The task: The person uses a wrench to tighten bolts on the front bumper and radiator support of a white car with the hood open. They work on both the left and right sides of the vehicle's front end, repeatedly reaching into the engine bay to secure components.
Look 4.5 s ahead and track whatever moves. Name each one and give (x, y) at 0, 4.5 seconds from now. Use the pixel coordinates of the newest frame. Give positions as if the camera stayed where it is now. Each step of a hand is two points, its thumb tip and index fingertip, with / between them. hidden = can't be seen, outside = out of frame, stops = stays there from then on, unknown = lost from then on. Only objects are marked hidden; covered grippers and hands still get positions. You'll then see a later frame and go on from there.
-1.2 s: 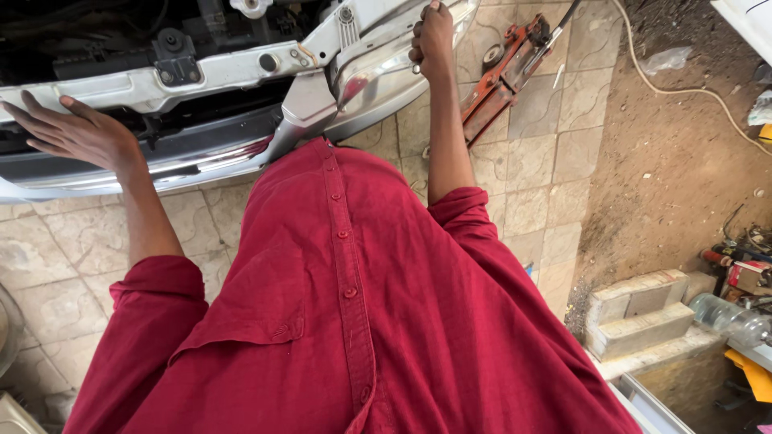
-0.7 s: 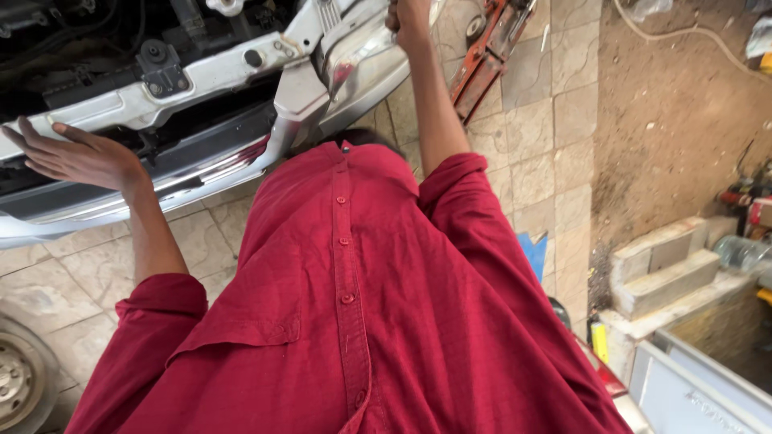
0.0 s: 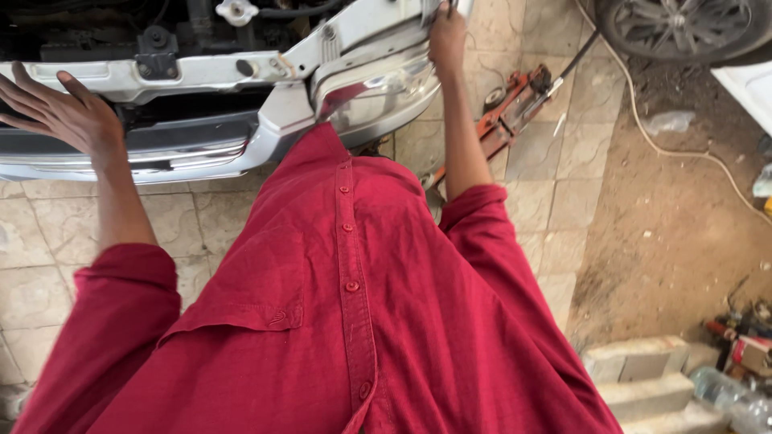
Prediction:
silver ring wrench: (451, 7) (310, 61)
left hand: (56, 76)/(14, 65) (263, 10)/outside
right hand: outside/(436, 19) (318, 51)/(301, 81)

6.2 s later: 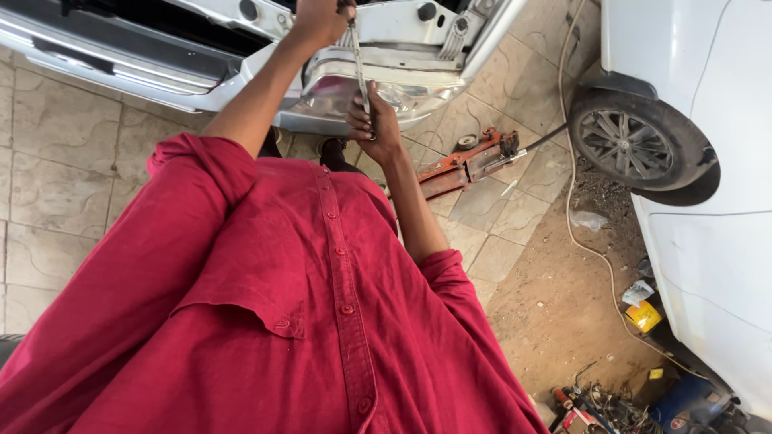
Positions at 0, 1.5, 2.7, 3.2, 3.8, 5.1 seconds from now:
silver ring wrench: (359, 66) (363, 47) outside outside outside outside
left hand: (353, 7)/(349, 5) outside outside outside outside outside
right hand: (373, 82)/(360, 102) (356, 71)/(345, 78) outside outside outside outside

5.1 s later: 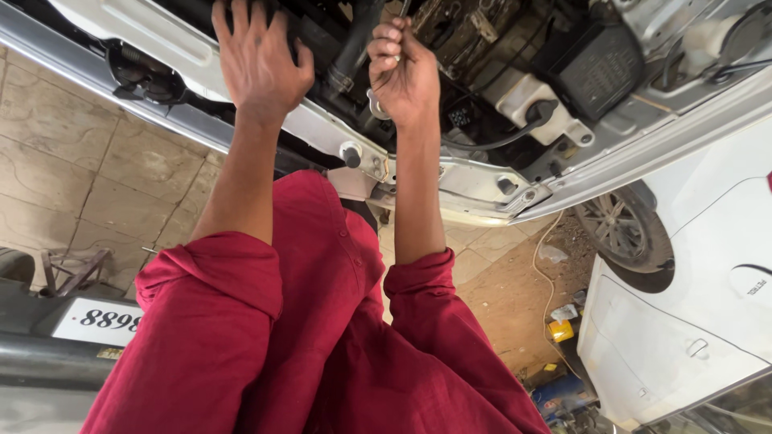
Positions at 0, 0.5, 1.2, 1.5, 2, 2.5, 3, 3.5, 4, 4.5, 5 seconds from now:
silver ring wrench: (404, 11) (382, 52) (273, 160) (200, 140) (128, 81) outside outside outside outside (170, 125) (249, 167)
left hand: (297, 46)/(280, 23) (302, 27)/(285, 25) (205, 38)/outside outside outside outside outside outside outside outside outside
right hand: (410, 21)/(402, 25) (396, 24)/(383, 36) (282, 191)/(258, 192) (195, 178)/(172, 168) (123, 104)/(121, 106) outside outside outside outside (140, 152)/(142, 149) (220, 193)/(220, 189)

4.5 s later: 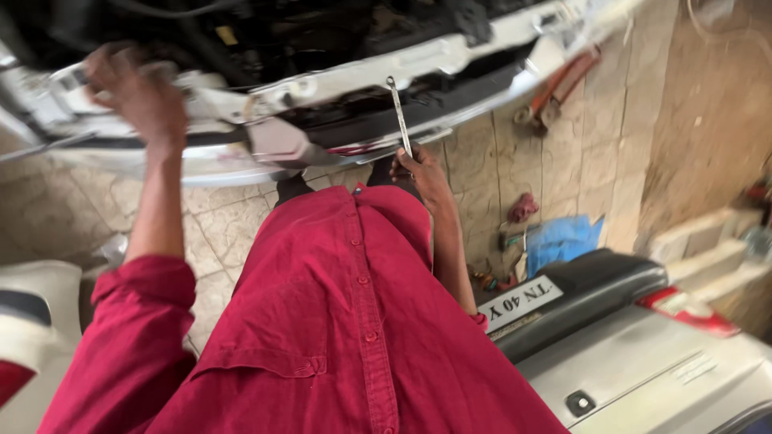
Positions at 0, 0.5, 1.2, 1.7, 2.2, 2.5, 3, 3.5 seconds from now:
silver ring wrench: (401, 122) (458, 94) (537, 81) outside outside outside outside outside
left hand: (158, 81)/(139, 58) (301, 129)/(277, 104) (455, 59)/(450, 32) (445, 57)/(434, 52) (451, 62)/(445, 52) (457, 51)/(448, 40) (472, 46)/(464, 39) (471, 41)/(464, 37)
right hand: (402, 151)/(398, 155) (459, 127)/(454, 132) (547, 102)/(537, 111) (638, 25)/(620, 39) outside outside outside outside

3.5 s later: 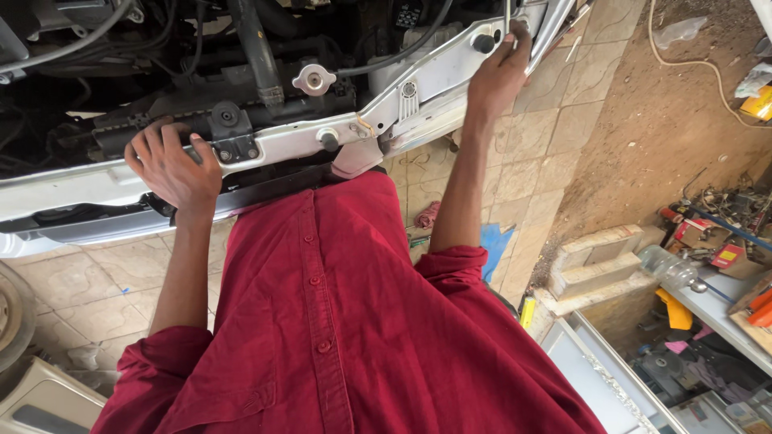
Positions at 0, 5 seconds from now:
left hand: (195, 146)/(187, 139) (244, 53)/(233, 56)
right hand: (512, 38)/(514, 24) outside

